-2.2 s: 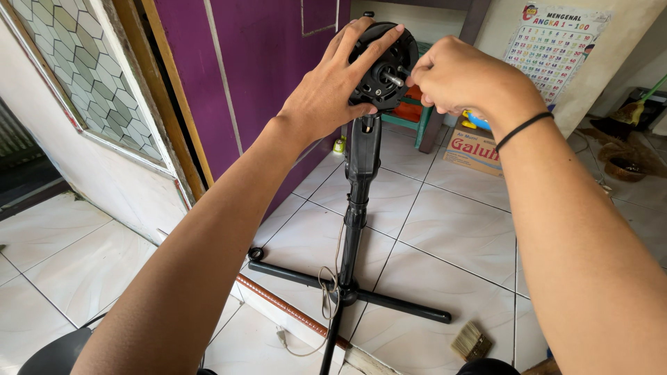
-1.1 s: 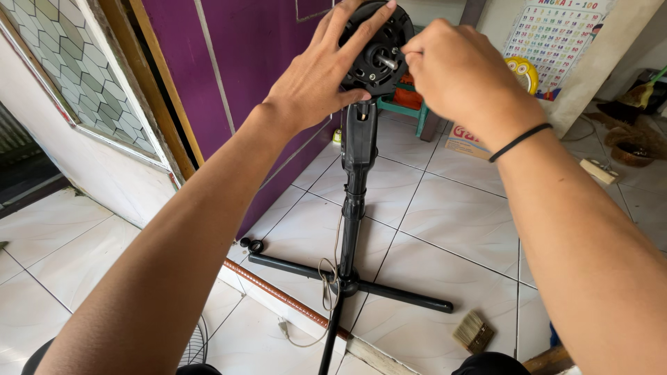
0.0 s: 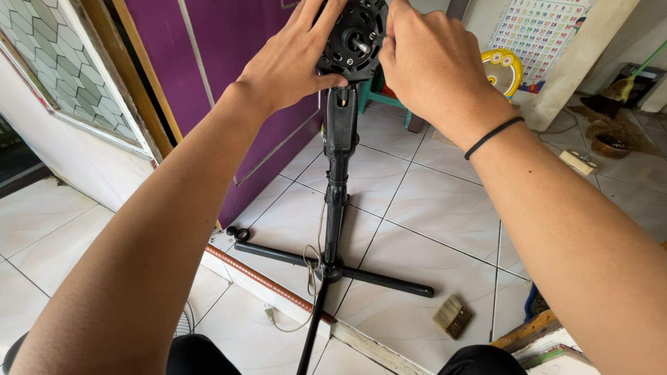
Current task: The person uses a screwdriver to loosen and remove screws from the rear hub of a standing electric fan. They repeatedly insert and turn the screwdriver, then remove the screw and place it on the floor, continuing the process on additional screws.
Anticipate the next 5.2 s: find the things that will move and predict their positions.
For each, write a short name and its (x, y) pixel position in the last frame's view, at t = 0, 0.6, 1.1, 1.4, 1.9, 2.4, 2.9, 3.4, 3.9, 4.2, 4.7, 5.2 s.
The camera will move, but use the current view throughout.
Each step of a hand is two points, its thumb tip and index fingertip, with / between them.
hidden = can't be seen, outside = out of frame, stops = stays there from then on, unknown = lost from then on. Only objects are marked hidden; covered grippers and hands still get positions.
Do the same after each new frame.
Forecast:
black-handled screwdriver: (385, 37) (393, 38) (399, 39) (404, 40) (402, 40) (394, 40) (405, 36) (392, 36) (392, 35) (392, 34) (409, 33) (395, 32)
left hand: (342, 87)/outside (346, 81)/(345, 8) (345, 84)/outside (343, 85)/outside (347, 80)/(372, 18) (343, 72)/(369, 23) (341, 69)/(366, 21) stops

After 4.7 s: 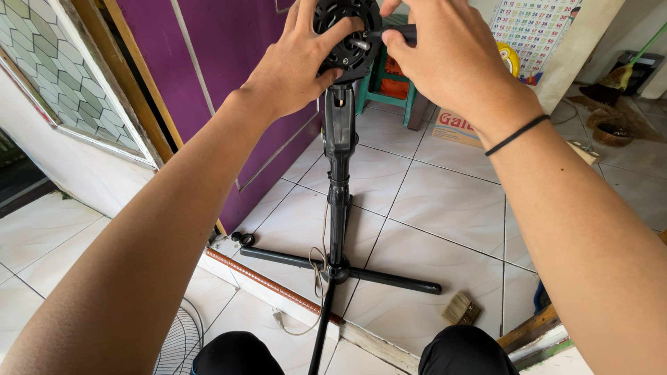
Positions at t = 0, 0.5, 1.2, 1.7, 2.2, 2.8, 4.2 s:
black-handled screwdriver: (402, 34) (388, 34) (390, 39) (387, 38) (395, 42) (383, 39) (385, 39)
right hand: (387, 34)/(393, 11) (394, 16)/(397, 11) (390, 40)/(412, 52) (393, 36)/(403, 50) (386, 44)/(401, 46) (386, 37)/(400, 43) (390, 34)/(406, 50)

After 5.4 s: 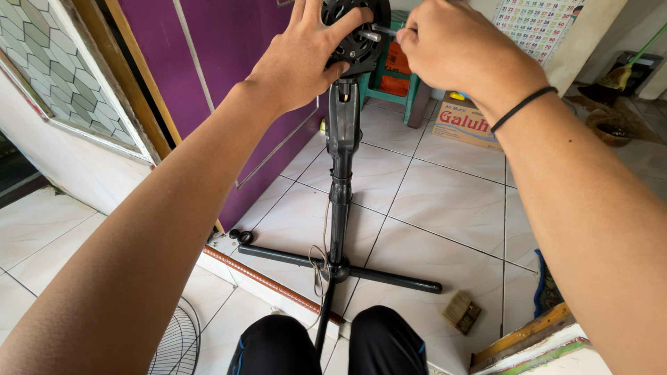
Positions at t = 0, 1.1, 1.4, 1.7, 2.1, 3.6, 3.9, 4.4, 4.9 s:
black-handled screwdriver: (396, 33) (387, 41) (391, 38) (386, 36) (390, 36) (396, 38) (405, 40) (405, 36) (413, 46)
right hand: (405, 42)/(424, 51) (391, 42)/(379, 26) (397, 33)/(379, 28) (400, 38)/(392, 36) (400, 39)/(396, 39) (398, 28)/(409, 26) (394, 37)/(408, 37) (408, 21)/(414, 18) (391, 33)/(407, 29)

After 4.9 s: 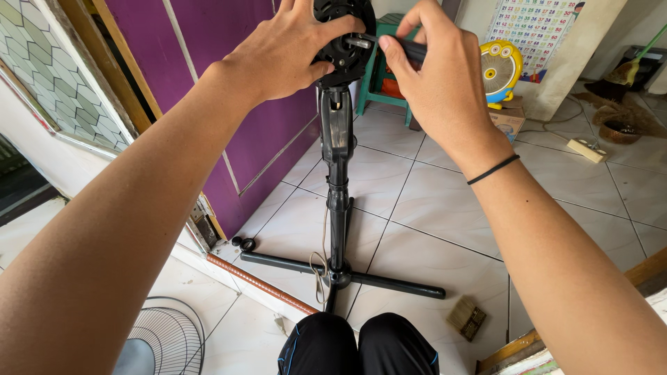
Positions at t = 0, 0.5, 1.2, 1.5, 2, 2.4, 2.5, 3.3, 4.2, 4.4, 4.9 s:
black-handled screwdriver: (409, 48) (407, 39) (403, 41) (403, 43) (405, 39) stops
left hand: (329, 69)/(358, 30) (331, 70)/(362, 10) (331, 71)/(360, 25) (329, 70)/(358, 27) (329, 70)/(360, 24) stops

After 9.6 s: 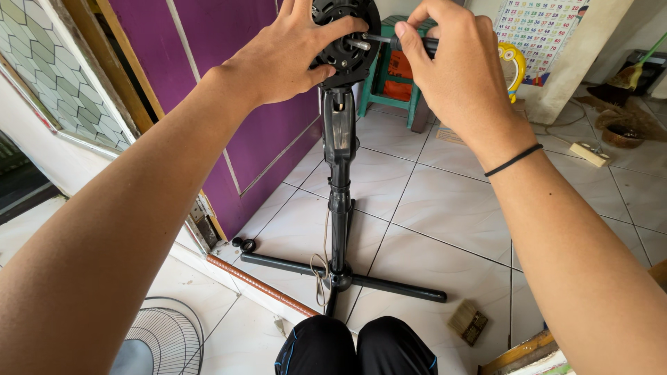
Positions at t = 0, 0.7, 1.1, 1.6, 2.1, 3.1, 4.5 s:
left hand: (331, 71)/(363, 28) (331, 69)/(365, 24) (334, 70)/outside (335, 62)/outside (335, 58)/outside (334, 57)/outside (335, 60)/outside
right hand: (394, 31)/(409, 29) (398, 28)/(407, 33) (393, 28)/(408, 35) (403, 36)/(413, 38) (403, 36)/(412, 38) (405, 40)/(413, 35) (400, 19)/(411, 22)

